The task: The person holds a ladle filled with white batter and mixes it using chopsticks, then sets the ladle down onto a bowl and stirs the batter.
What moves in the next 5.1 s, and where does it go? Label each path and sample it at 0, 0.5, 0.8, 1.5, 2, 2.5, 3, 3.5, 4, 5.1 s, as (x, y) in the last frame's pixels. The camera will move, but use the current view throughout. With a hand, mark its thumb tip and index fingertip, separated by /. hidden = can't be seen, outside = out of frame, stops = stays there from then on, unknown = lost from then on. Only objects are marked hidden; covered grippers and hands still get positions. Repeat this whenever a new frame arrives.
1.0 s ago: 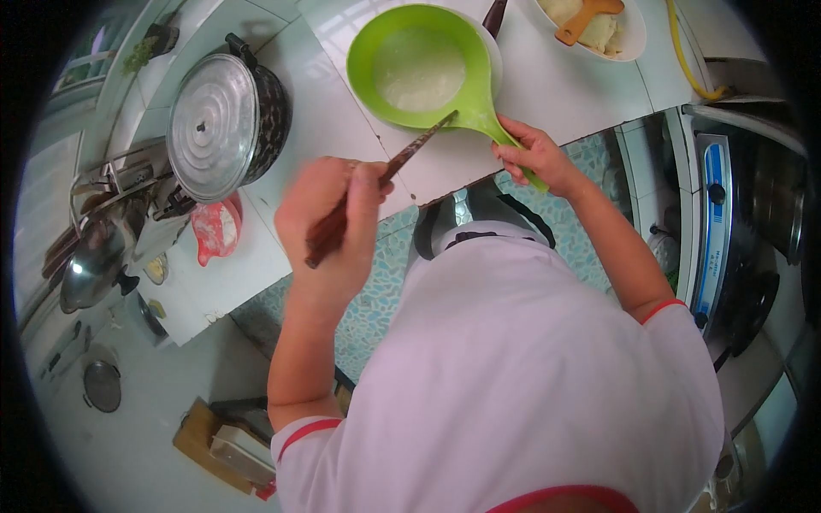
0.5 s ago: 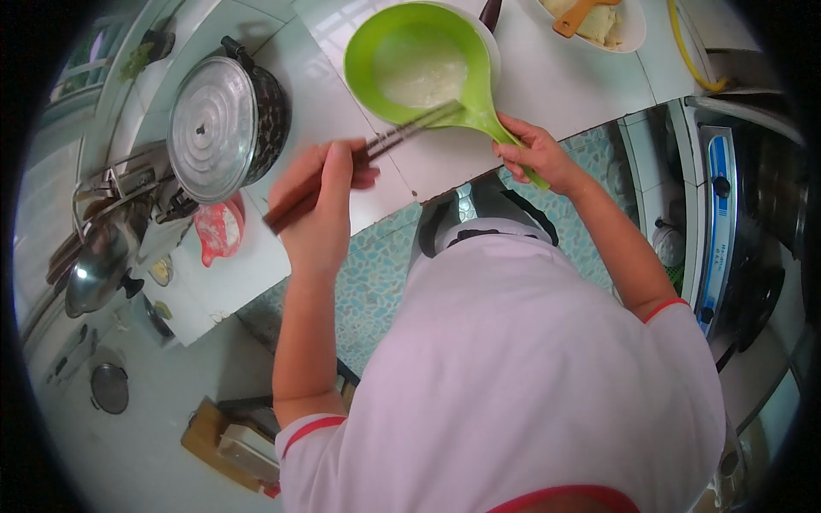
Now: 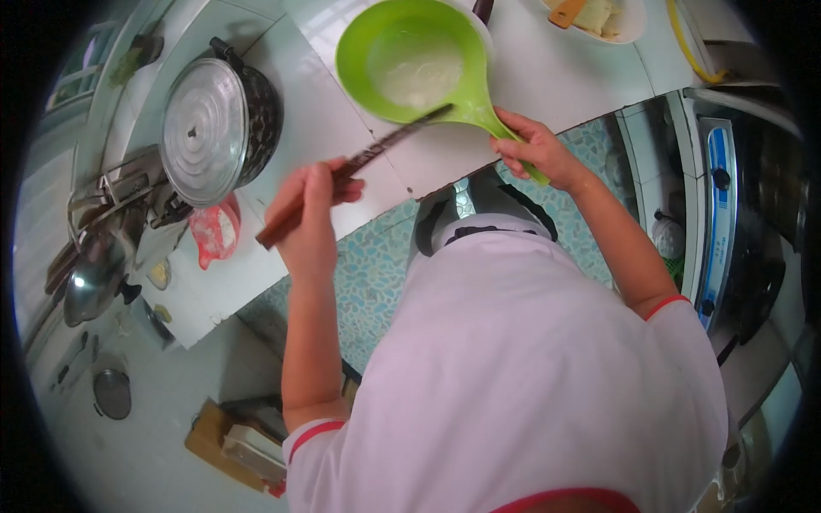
pair of brown wooden chopsticks: (353, 167) (361, 141) (347, 131) (361, 147) (364, 163) (382, 178) (373, 184) (349, 163) (352, 168) (350, 120)
left hand: (327, 168)/(346, 164) (325, 140)/(344, 140) (321, 130)/(339, 129) (314, 143)/(334, 141) (310, 159)/(332, 158) (333, 178)/(353, 174) (325, 185)/(347, 180) (323, 164)/(338, 159) (319, 175)/(337, 169) (369, 107)/(370, 104)
right hand: (498, 145)/(480, 110) (503, 143)/(484, 110) (503, 143)/(484, 109) (506, 145)/(486, 110) (502, 143)/(484, 105) (502, 141)/(485, 104) (503, 142)/(485, 105) (503, 145)/(486, 107) (503, 148)/(486, 108) (596, 65)/(529, 67)

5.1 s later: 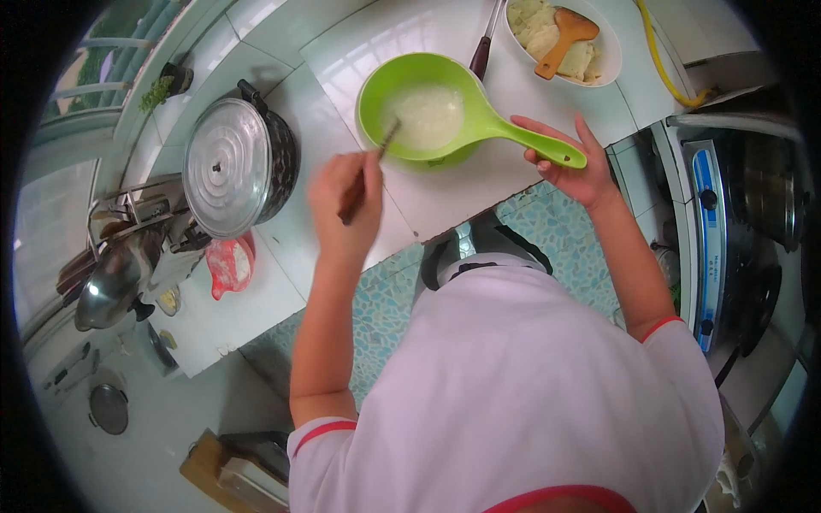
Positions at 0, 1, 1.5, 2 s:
pair of brown wooden chopsticks: (368, 169) (329, 131) (310, 157) (337, 165)
left hand: (384, 159)/(384, 156) (288, 160)/(304, 152) (286, 191)/(298, 177) (343, 176)/(343, 164)
right hand: (575, 112)/(519, 120) (523, 44)/(513, 50) (515, 38)/(505, 44) (505, 32)/(493, 41)

